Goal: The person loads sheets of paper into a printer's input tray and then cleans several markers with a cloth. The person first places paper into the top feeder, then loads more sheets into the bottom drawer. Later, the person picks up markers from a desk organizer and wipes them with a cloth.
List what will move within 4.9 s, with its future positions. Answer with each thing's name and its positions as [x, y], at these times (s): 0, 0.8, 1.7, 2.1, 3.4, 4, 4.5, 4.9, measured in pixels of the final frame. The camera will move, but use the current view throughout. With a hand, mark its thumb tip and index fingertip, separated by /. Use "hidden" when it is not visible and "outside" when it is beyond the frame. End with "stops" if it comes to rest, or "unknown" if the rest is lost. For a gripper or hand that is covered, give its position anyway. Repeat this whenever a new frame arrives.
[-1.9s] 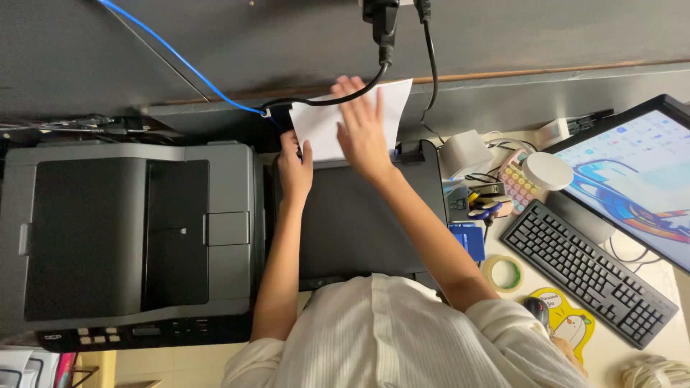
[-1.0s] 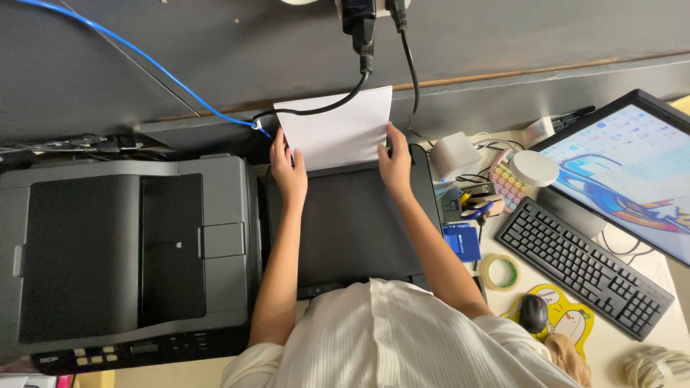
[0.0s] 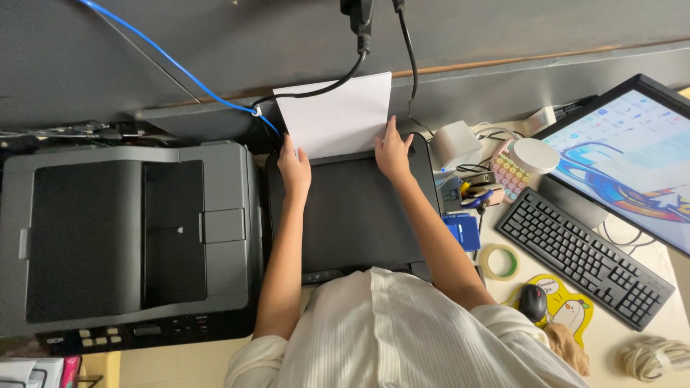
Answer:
stack of white paper: hidden hidden hidden hidden [31, 349] outside outside outside
left hand: [300, 147]/[288, 131] [301, 246]/[294, 229] outside outside [18, 381]/[7, 364] [6, 376]/outside [8, 376]/outside [15, 372]/outside
right hand: [377, 139]/[395, 116] [304, 248]/[290, 228] outside outside [48, 348]/[50, 340] outside outside outside

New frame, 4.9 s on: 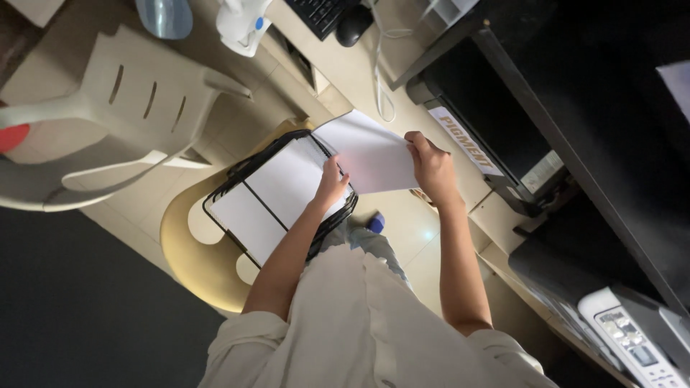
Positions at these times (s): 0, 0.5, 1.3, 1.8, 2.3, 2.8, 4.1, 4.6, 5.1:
stack of white paper: [369, 153] [447, 216] [581, 384] outside outside outside outside outside outside
left hand: [349, 175]/[339, 154] [410, 176]/[405, 159] [556, 335]/[556, 325] outside outside outside outside outside outside
right hand: [409, 145]/[408, 138] [479, 203]/[482, 193] outside/[576, 386] outside outside outside outside outside outside

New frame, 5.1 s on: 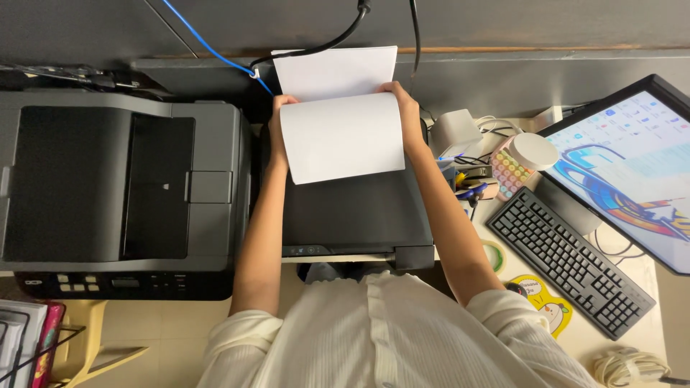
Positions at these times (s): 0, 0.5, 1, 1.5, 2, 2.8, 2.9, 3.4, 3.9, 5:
stack of white paper: [342, 136] [336, 133] [335, 87] [338, 81] [337, 82] [335, 91] [339, 97] stops
left hand: [299, 108]/[298, 105] [299, 120]/[295, 113] [297, 110]/[279, 93] [307, 110]/[285, 90] [292, 108]/[288, 95] [290, 125]/[284, 110] [290, 134]/[283, 120] [291, 145]/[280, 128] [307, 155]/[294, 135] [254, 335]/[246, 318]
right hand: [381, 102]/[380, 92] [377, 119]/[379, 113] [378, 107]/[397, 78] [376, 102]/[392, 80] [384, 96]/[390, 92] [375, 122]/[388, 106] [377, 134]/[389, 113] [387, 130]/[389, 122] [376, 155]/[383, 133] [258, 335]/[248, 320]

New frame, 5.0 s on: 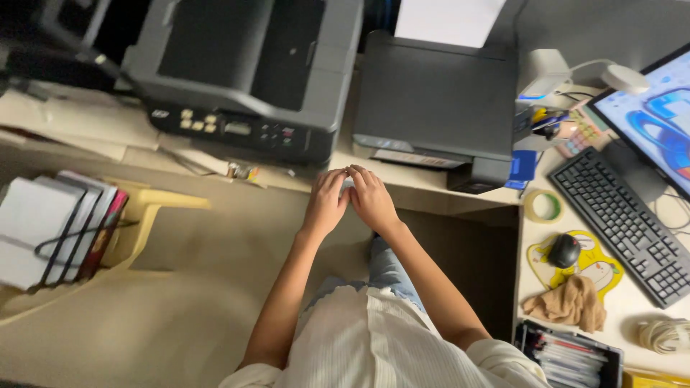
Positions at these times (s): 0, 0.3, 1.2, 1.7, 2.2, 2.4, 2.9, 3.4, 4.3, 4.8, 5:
printer paper drawer with green guides: hidden hidden hidden hidden [259, 164] [259, 164] [260, 167] [265, 180] [260, 208] stops
left hand: [347, 189]/[346, 170] [303, 215]/[298, 200] [247, 158]/[233, 139] [247, 165]/[234, 148] [242, 173]/[240, 156] [252, 176]/[250, 165] [253, 165]/[263, 167] [258, 172]/[263, 179] [245, 244]/[250, 252] [246, 246]/[256, 255] [246, 253]/[254, 258]
right hand: [352, 189]/[349, 170] [309, 219]/[303, 196] [253, 181]/[243, 154] [251, 184]/[248, 153] [255, 189]/[250, 165] [273, 186]/[278, 179] [291, 171]/[281, 166] [293, 182]/[284, 191] [268, 246]/[267, 246] [270, 248]/[264, 249] [265, 256]/[258, 256]

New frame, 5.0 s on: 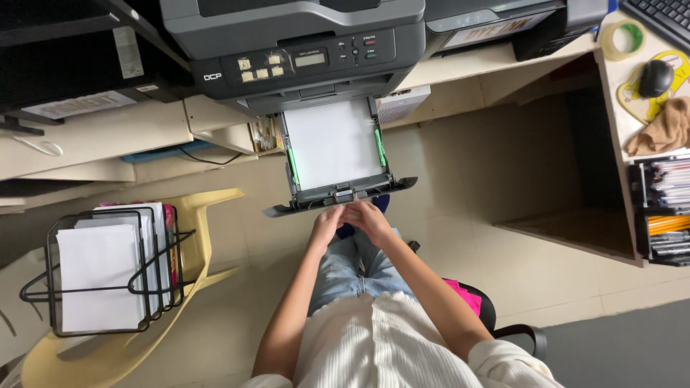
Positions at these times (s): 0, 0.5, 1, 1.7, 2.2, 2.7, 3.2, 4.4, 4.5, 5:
left hand: [336, 205]/[343, 208] [339, 192]/[342, 190] [340, 183]/[345, 180] [330, 172]/[318, 162] [321, 186]/[318, 180] [215, 222]/[215, 215] [135, 243]/[131, 237] [147, 202]/[150, 206] stops
right hand: [358, 200]/[350, 203] [347, 156]/[359, 132] [353, 135]/[364, 121] [347, 169]/[351, 149] [309, 178]/[305, 167] [201, 219]/[195, 216] [147, 235]/[140, 227] [175, 199]/[172, 199] [173, 197]/[169, 197] [179, 200]/[175, 199]

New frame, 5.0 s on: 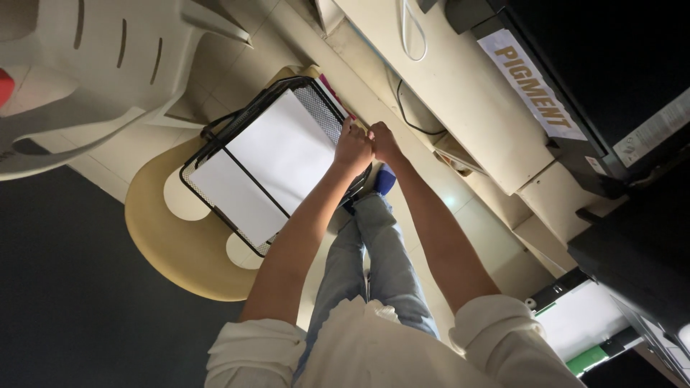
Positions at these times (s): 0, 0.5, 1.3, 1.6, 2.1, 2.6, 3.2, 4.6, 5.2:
stack of white paper: hidden [349, 106] [370, 158] [390, 214] [483, 344] outside outside outside [558, 368]
left hand: [373, 143]/[363, 142] [370, 151]/[361, 140] [358, 152]/[330, 120] [334, 161]/[300, 133] [407, 271]/[404, 262] outside outside/[650, 377] [538, 365]/[532, 352] [526, 333]/[517, 323]
right hand: [371, 143]/[368, 137] [367, 133]/[374, 124] [408, 173]/[409, 161] [467, 265]/[465, 259] outside outside outside outside outside

